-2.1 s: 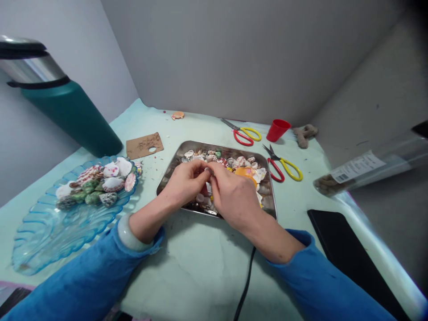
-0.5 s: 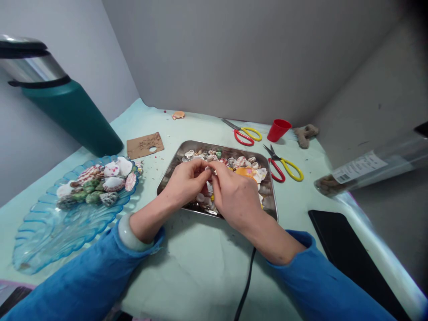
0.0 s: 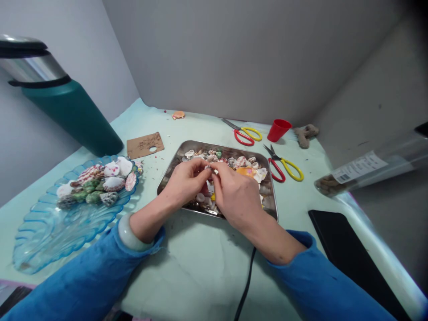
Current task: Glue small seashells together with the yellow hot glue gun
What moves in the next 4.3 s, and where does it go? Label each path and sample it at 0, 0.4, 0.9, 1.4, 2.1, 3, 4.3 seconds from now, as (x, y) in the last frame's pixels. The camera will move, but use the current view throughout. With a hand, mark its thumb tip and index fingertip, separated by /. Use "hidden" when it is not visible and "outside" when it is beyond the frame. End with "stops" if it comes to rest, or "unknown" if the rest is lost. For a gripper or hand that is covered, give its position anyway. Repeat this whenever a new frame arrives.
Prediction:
right hand: (216, 175)/(212, 170) (216, 173)/(216, 175) stops

